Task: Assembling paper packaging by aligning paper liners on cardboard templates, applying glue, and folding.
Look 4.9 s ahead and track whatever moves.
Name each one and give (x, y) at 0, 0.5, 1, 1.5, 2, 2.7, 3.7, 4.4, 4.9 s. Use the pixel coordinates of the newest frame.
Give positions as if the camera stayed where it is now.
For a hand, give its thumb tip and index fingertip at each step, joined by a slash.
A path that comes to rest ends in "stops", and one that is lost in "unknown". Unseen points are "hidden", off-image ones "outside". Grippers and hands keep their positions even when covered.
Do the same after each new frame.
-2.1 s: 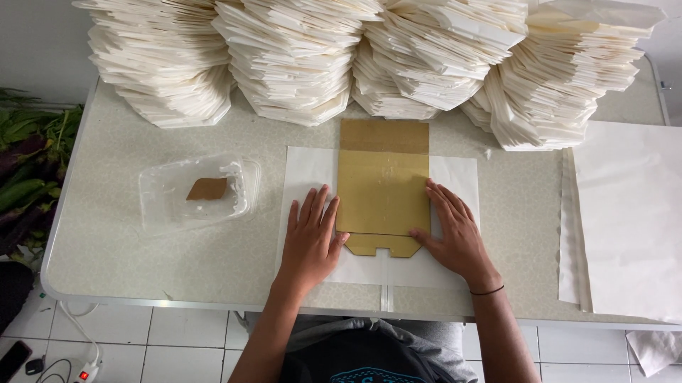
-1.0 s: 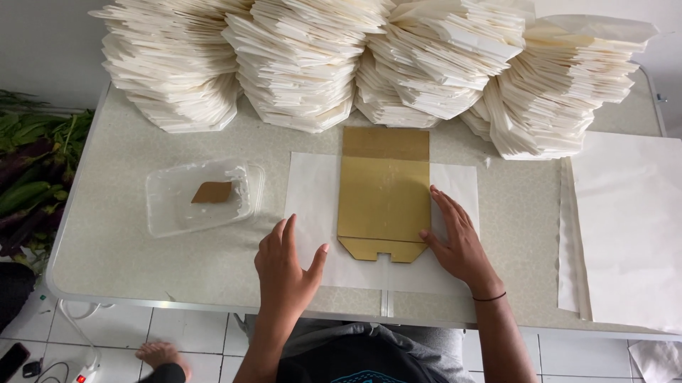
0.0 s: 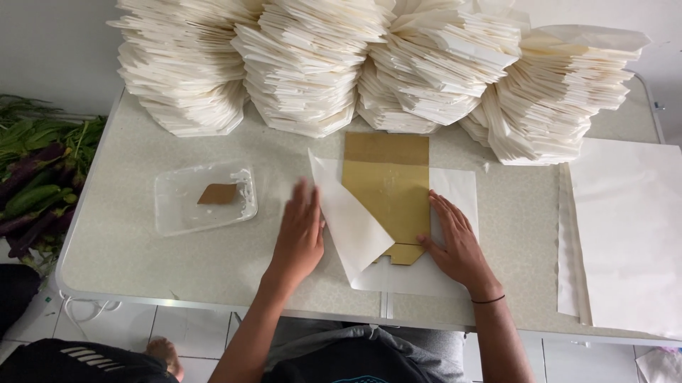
white paper liner sheet: (388, 227) (396, 228) (400, 229) stops
left hand: (321, 223)/(317, 187) (350, 232)/(361, 208) (356, 218)/(363, 187) (363, 229)/(374, 197) (364, 230)/(374, 198) (363, 231)/(375, 200) (364, 230)/(375, 200) (340, 209)/(331, 183) (330, 205)/(321, 183)
right hand: (417, 237)/(429, 199) (414, 237)/(427, 199) (415, 237)/(427, 197) (412, 237)/(426, 197) (405, 244)/(418, 200) (390, 269)/(403, 206) (385, 229)/(391, 180) (375, 209)/(384, 170) (375, 209)/(383, 170)

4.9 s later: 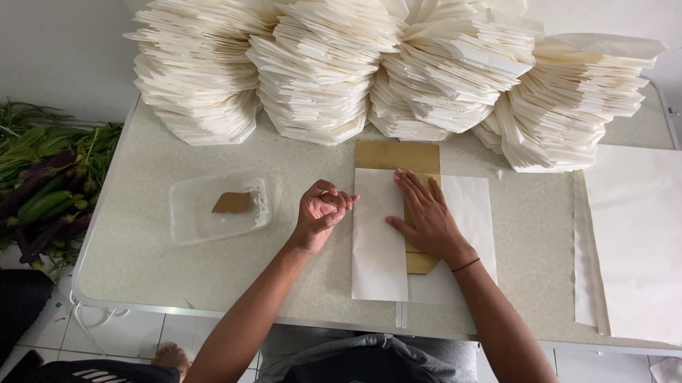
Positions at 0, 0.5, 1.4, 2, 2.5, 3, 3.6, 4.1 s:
left hand: (343, 216)/(333, 194) (343, 218)/(331, 199) (340, 220)/(329, 204) (363, 213)/(362, 205) (370, 221)/(377, 197) (371, 223)/(380, 200) (369, 225)/(381, 201) (366, 263)/(379, 219)

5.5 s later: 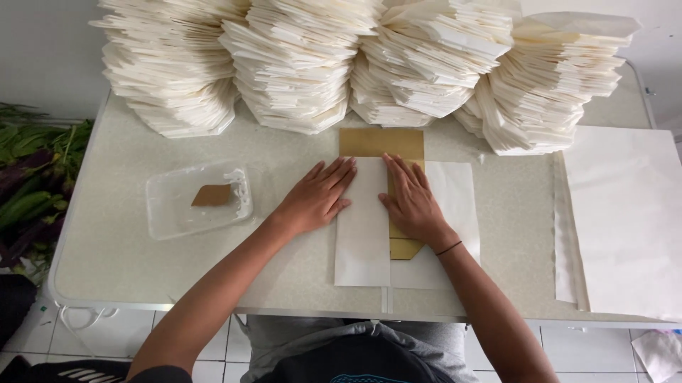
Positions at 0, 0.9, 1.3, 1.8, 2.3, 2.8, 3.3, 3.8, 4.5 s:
left hand: (352, 202)/(358, 171) (347, 231)/(356, 182) (323, 302)/(352, 254) (340, 330)/(368, 300) (369, 211)/(379, 179) (367, 210)/(375, 183) (375, 213)/(378, 184) stops
right hand: (380, 196)/(385, 159) (375, 201)/(385, 160) (374, 202)/(384, 160) (376, 200)/(384, 158) (382, 199)/(394, 155) (356, 219)/(348, 178) (241, 203)/(250, 200) (230, 230)/(237, 198) (232, 230)/(239, 195)

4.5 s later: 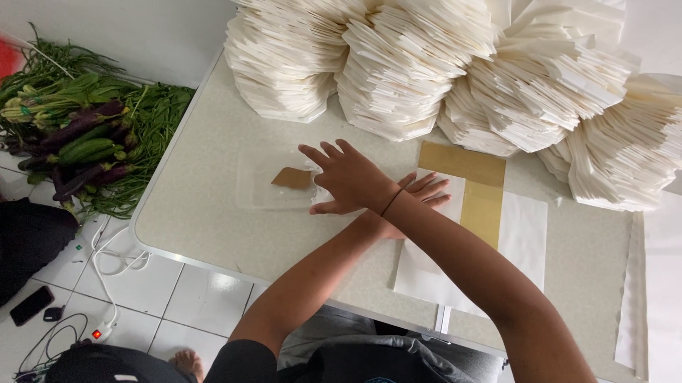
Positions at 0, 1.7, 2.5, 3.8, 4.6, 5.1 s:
left hand: (432, 226)/(448, 200) (372, 187)/(363, 157) (442, 232)/(455, 195) stops
right hand: (309, 215)/(319, 183) (447, 182)/(380, 189) (479, 194)/(466, 178) (490, 190)/(466, 179) (493, 192)/(466, 189) (485, 204)/(464, 192)

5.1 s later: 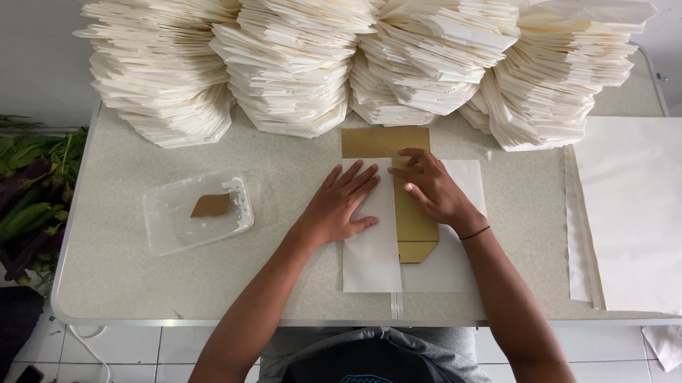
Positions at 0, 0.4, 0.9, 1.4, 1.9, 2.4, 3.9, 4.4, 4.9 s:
right hand: (407, 184)/(389, 175) (407, 187)/(389, 176) (407, 189)/(394, 186) (396, 193)/(389, 191) (394, 189)/(387, 182) (399, 193)/(388, 197) (405, 195)/(391, 195) (411, 193)/(391, 192) (414, 231)/(410, 201)

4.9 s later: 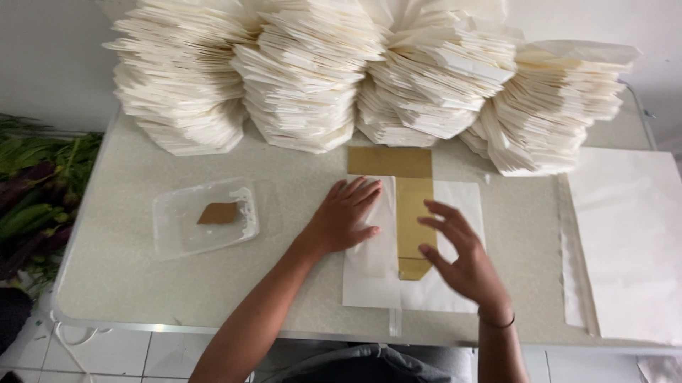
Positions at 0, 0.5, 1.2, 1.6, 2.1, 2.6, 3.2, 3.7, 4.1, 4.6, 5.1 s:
left hand: (376, 231)/(381, 193) (379, 231)/(383, 192) (379, 232)/(383, 193) (379, 231)/(383, 192) (382, 231)/(381, 193) (386, 246)/(383, 194) stops
right hand: (417, 248)/(415, 219) (262, 259)/(262, 225) (234, 254)/(256, 222) (232, 251)/(244, 220) (230, 253)/(231, 218) (412, 224)/(396, 210) (407, 226)/(396, 209) (409, 223)/(394, 209) (416, 220)/(397, 209) (418, 220)/(396, 213) (416, 223)/(396, 216)

